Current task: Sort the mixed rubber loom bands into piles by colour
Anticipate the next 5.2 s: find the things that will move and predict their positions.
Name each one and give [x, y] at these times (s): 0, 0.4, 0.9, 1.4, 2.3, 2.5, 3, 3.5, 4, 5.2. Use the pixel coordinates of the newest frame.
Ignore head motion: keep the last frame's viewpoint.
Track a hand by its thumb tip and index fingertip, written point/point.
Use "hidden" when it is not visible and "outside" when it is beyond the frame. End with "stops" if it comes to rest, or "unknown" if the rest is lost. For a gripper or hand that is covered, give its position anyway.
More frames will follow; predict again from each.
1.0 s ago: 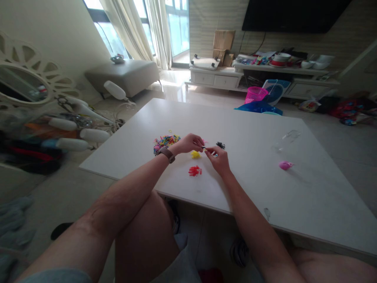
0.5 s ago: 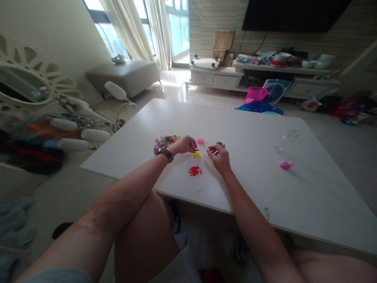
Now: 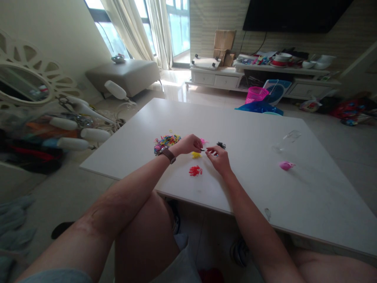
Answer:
black loom band: [203, 150] [210, 147] [224, 147] hidden hidden hidden hidden hidden hidden hidden
right hand: [207, 152]/[206, 150] [214, 149]/[212, 148] [226, 144]/[227, 147] [210, 150]/[210, 149] [209, 150]/[209, 152] [213, 149]/[213, 150] [209, 151]/[209, 152] [210, 150]/[210, 152] stops

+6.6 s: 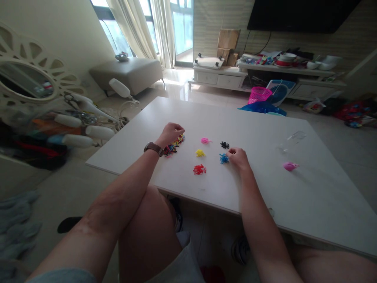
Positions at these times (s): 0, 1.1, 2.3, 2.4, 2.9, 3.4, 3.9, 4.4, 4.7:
left hand: [185, 132]/[184, 134] [172, 145]/[169, 144] [205, 152]/[205, 151] [206, 152]/[205, 152] [207, 153]/[206, 152] [208, 155]/[208, 152] [206, 153]/[207, 151] stops
right hand: [228, 154]/[228, 157] [228, 152]/[229, 154] [209, 152]/[208, 153] [208, 152]/[208, 153] [208, 152]/[207, 151] [209, 152]/[209, 154] [215, 149]/[214, 149] [214, 150]/[211, 151] [209, 151]/[209, 153]

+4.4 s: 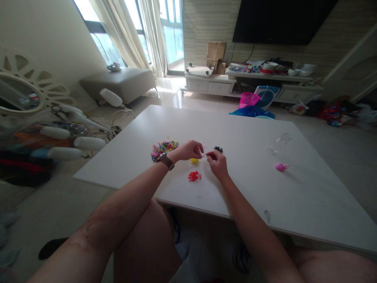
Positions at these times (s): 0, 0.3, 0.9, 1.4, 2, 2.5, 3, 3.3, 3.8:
red loom band: [204, 156] [203, 156] [202, 152] [195, 166] [193, 171] hidden hidden hidden hidden
blue loom band: hidden hidden [209, 156] [209, 156] [208, 155] [207, 155] [204, 157] [204, 157] [218, 156]
left hand: [202, 159]/[202, 155] [201, 158]/[202, 155] [198, 153]/[197, 150] [192, 168]/[194, 166] [191, 170]/[192, 169] [201, 160]/[200, 158] [203, 160]/[201, 158] [202, 158]/[202, 158] [197, 157]/[198, 157]
right hand: [208, 156]/[206, 156] [204, 157]/[204, 158] [208, 154]/[209, 157] [210, 153]/[209, 153] [210, 154]/[208, 154] [208, 155]/[207, 155] [204, 157]/[204, 156] [204, 157]/[204, 157] [218, 154]/[218, 155]

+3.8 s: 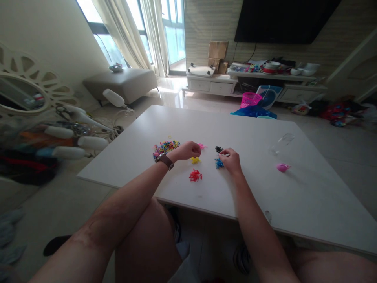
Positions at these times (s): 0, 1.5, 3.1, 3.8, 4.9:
left hand: [198, 157]/[199, 157] [169, 158]/[171, 154] [167, 157]/[171, 155] [170, 157]/[174, 153] [168, 152]/[172, 150]

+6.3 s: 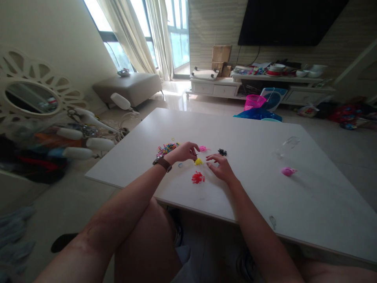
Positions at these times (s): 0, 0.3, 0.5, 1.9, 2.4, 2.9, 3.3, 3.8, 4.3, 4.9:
black loom band: [196, 156] [200, 158] [201, 159] [203, 161] [205, 160] [208, 157] [208, 158] [207, 161] [225, 152] hidden
left hand: [197, 159]/[199, 154] [202, 161]/[205, 155] [202, 162]/[206, 155] [202, 158]/[204, 155] [206, 159]/[205, 155] [199, 157]/[199, 154] [199, 156]/[198, 155] [205, 159]/[205, 159] [203, 155]/[203, 155] [196, 153]/[198, 153]
right hand: [208, 163]/[206, 162] [205, 166]/[200, 160] [204, 165]/[201, 161] [205, 163]/[206, 162] [207, 162]/[206, 163] [210, 160]/[210, 161] [210, 160]/[209, 162] [208, 161]/[208, 163] [227, 153]/[227, 154] [226, 152]/[227, 155]

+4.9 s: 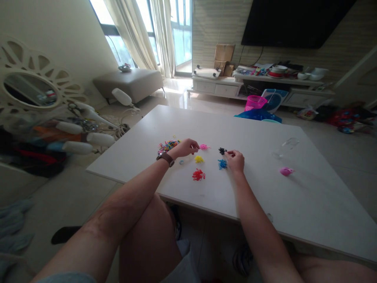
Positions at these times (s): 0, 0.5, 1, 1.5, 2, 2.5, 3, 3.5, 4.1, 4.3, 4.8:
left hand: [197, 151]/[199, 151] [181, 142]/[183, 142] [171, 149]/[173, 147] [172, 154]/[172, 152] [172, 152]/[171, 149] [173, 151]/[172, 147] [175, 150]/[173, 148] [174, 149]/[173, 147] [173, 148]/[175, 145] stops

